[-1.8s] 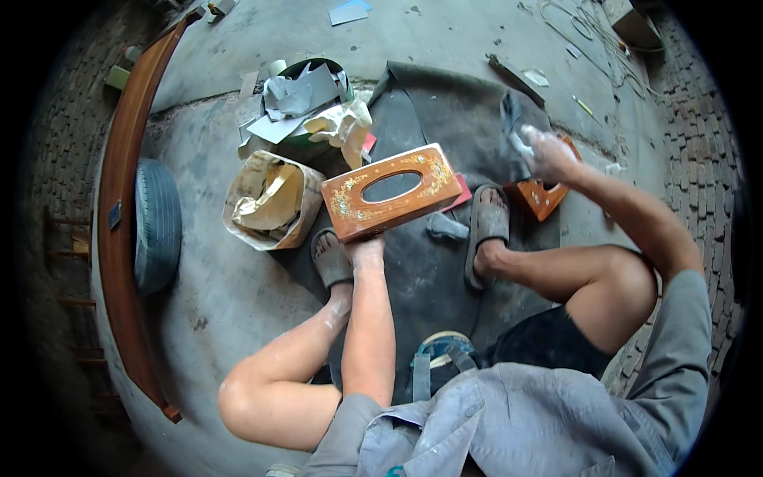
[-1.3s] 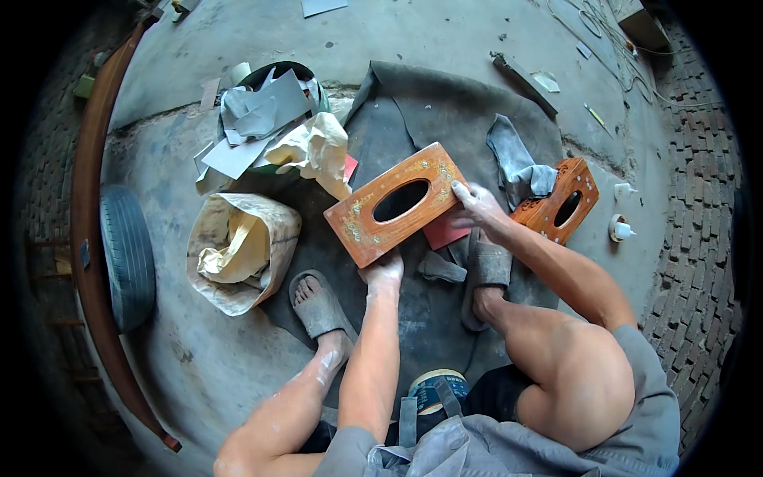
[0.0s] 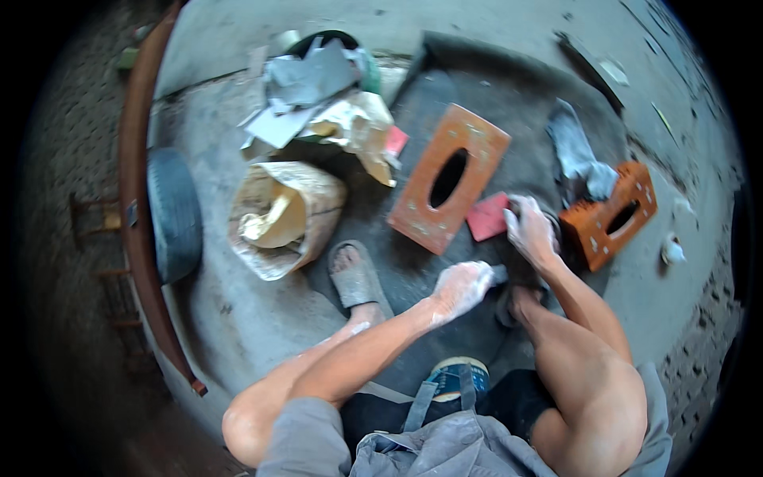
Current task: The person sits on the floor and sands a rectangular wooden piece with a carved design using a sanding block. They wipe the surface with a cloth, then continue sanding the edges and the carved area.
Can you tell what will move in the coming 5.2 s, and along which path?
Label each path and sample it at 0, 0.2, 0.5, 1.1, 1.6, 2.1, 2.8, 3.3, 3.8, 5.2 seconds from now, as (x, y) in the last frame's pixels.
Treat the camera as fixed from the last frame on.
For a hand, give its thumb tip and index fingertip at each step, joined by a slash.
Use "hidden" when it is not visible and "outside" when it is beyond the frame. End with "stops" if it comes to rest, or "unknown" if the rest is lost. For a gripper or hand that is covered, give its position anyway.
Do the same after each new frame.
grey sandpaper piece with pale yellow backing: (293, 81) (293, 81) (300, 83) (455, 163) (482, 216) (484, 204) (458, 235) (493, 159) (480, 191) (447, 135)
left hand: (487, 275)/(486, 273) (428, 183)/(430, 170) (301, 101)/(280, 86) (404, 164)/(410, 156) (463, 221)/(461, 221) (467, 211)/(459, 207) (437, 187)/(414, 173) (437, 181)/(415, 173) (420, 176)/(415, 172) (437, 187)/(417, 176)
right hand: (510, 212)/(514, 198) (525, 210)/(522, 202) (526, 212)/(522, 204) (485, 220)/(487, 171) (481, 218)/(475, 215) (497, 200)/(481, 194) (480, 240)/(458, 218) (497, 195)/(482, 164) (486, 226)/(470, 194) (452, 164)/(437, 134)

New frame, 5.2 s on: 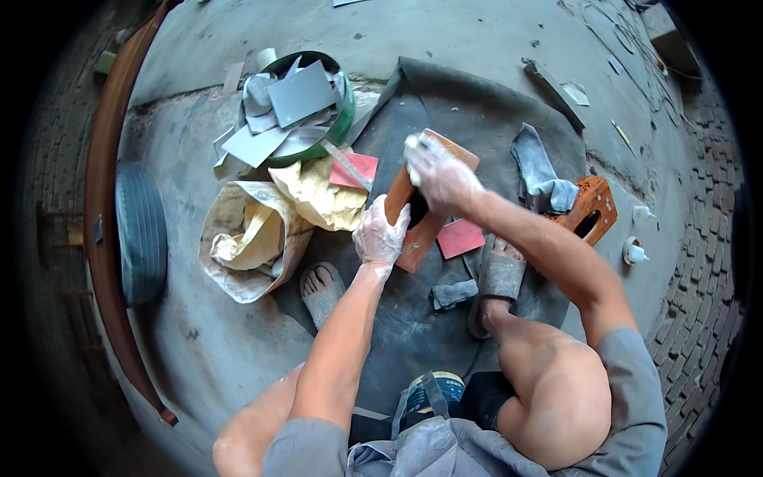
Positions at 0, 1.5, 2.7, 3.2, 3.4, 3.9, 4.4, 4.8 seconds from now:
grey sandpaper piece with pale yellow backing: (416, 159) (437, 152) (447, 168) (443, 190) (437, 213) (429, 246) (439, 223) (446, 203)
right hand: (420, 187)/(406, 158) (438, 186)/(427, 157) (457, 188)/(440, 159) (461, 202)/(443, 175) (453, 231)/(434, 202) (449, 252)/(423, 233) (451, 255)/(427, 235) (459, 237)/(441, 211)

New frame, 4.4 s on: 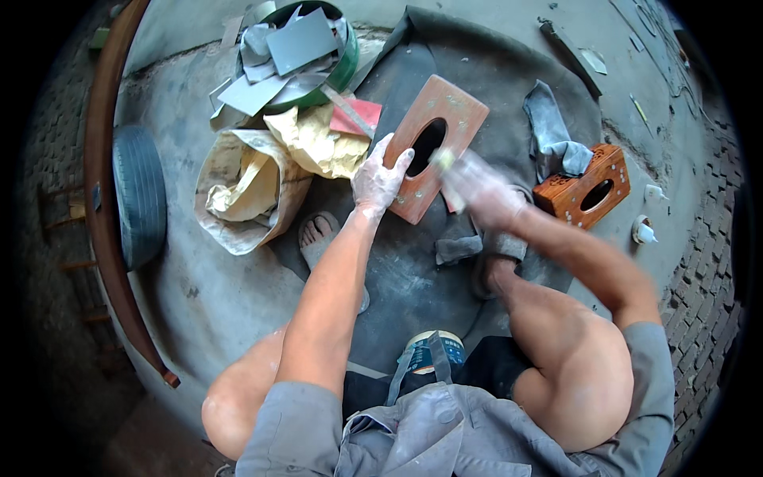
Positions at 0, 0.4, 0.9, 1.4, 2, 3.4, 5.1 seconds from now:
wooden tissue box cover with floral inlay: (427, 148) (427, 147) (429, 146) (430, 147) (433, 146) (428, 141) (411, 141)
grey sandpaper piece with pale yellow backing: (447, 173) (455, 152) (454, 157) (462, 138) (453, 152) (506, 154) (501, 129)
left hand: (411, 153)/(389, 137) (415, 151)/(394, 134) (411, 151)/(390, 135) (414, 152)/(394, 137) (416, 150)/(394, 134) (427, 198)/(408, 192) (419, 191)/(370, 139)
right hand: (458, 208)/(434, 184) (468, 189)/(450, 160) (467, 180)/(453, 141) (469, 162)/(452, 130) (460, 171)/(443, 149) (506, 172)/(499, 139) (507, 151)/(506, 107)

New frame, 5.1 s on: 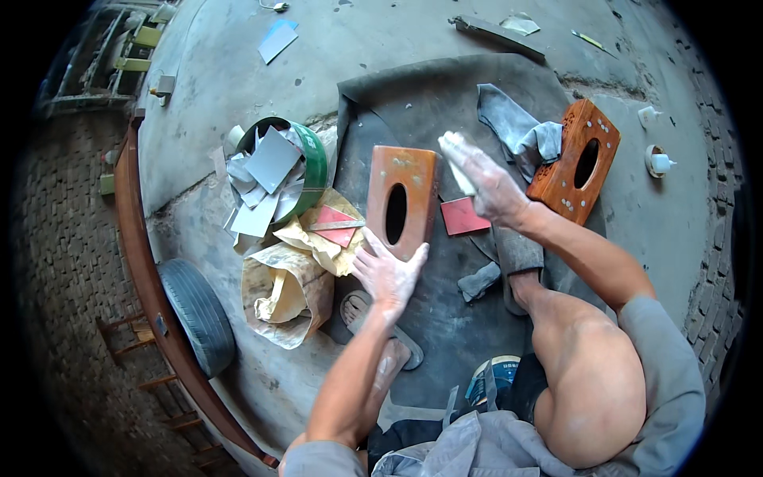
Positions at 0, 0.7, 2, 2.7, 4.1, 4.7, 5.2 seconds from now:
wooden tissue box cover with floral inlay: (398, 207) (418, 210) stops
grey sandpaper piece with pale yellow backing: (457, 165) (435, 200) (443, 215) (445, 213) (412, 193) (397, 194) (395, 160)
left hand: (423, 247)/(362, 223) (399, 227)/(383, 227) (402, 225)/(384, 226) (402, 226)/(383, 226) (404, 226)/(387, 225) (404, 226)/(387, 226) (396, 234)/(381, 225)
right hand: (475, 180)/(450, 144) (452, 217)/(429, 188) (461, 233)/(433, 210) (466, 226)/(437, 204) (429, 210)/(402, 188) (417, 208)/(386, 187) (412, 180)/(386, 161)

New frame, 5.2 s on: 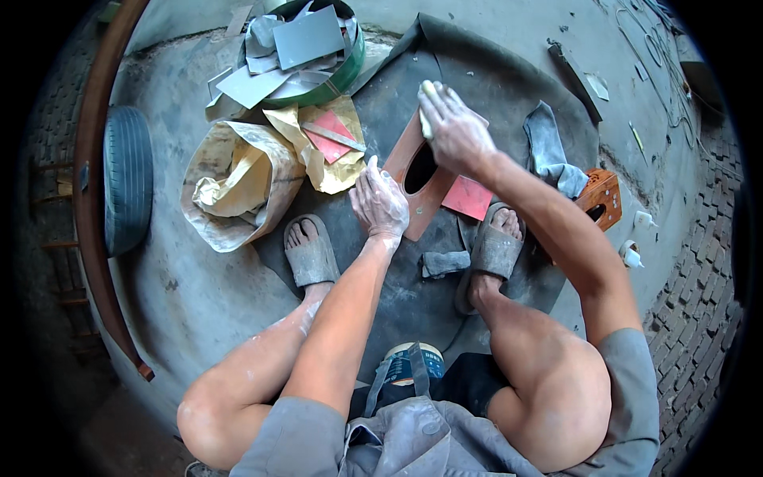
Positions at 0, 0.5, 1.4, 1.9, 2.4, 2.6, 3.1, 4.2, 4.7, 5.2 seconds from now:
grey sandpaper piece with pale yellow backing: (428, 109) (430, 129) (448, 115) (456, 148) (441, 186) (465, 148) (439, 179) (429, 199) (420, 138) (403, 169)
left hand: (385, 179)/(374, 162) (384, 178)/(374, 161) (383, 176)/(378, 161) (384, 179)/(376, 163) (382, 176)/(376, 164) (383, 178)/(376, 165) (381, 181)/(373, 168) (381, 178)/(377, 166) (387, 178)/(380, 166) (431, 236)/(353, 206)
right hand: (432, 137)/(419, 105) (440, 153)/(422, 121) (453, 142)/(446, 106) (460, 170)/(452, 138) (448, 212)/(436, 177) (469, 176)/(455, 142) (450, 202)/(436, 168) (443, 216)/(425, 184) (435, 156)/(416, 128) (419, 187)/(396, 158)

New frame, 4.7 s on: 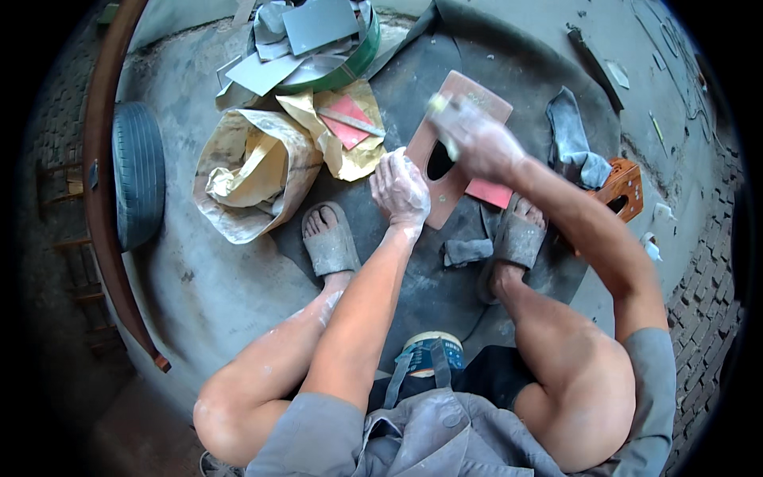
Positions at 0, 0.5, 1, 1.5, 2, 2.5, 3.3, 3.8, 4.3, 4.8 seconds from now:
wooden tissue box cover with floral inlay: (448, 151) (447, 148) (452, 148) (456, 147) (448, 148) (445, 144) (445, 147) (436, 150) stops
grey sandpaper piece with pale yellow backing: (442, 122) (426, 153) (400, 204) (411, 209) (406, 221) (422, 232) (491, 132) (487, 116) (385, 210) (392, 196)
left hand: (408, 163)/(401, 150) (454, 223)/(374, 191) (448, 224)/(386, 187) (442, 215)/(386, 184) (441, 222)/(381, 185) (435, 215)/(376, 187) (445, 220)/(380, 183) (436, 222)/(375, 185) (410, 218)/(389, 191) (420, 221)/(379, 189)
right hand: (458, 140)/(438, 111) (442, 172)/(418, 142) (418, 217)/(389, 193) (427, 226)/(404, 197) (422, 233)/(395, 210) (439, 243)/(415, 217) (496, 160)/(485, 126) (485, 136)/(489, 98) (396, 227)/(375, 204) (410, 213)/(385, 184)

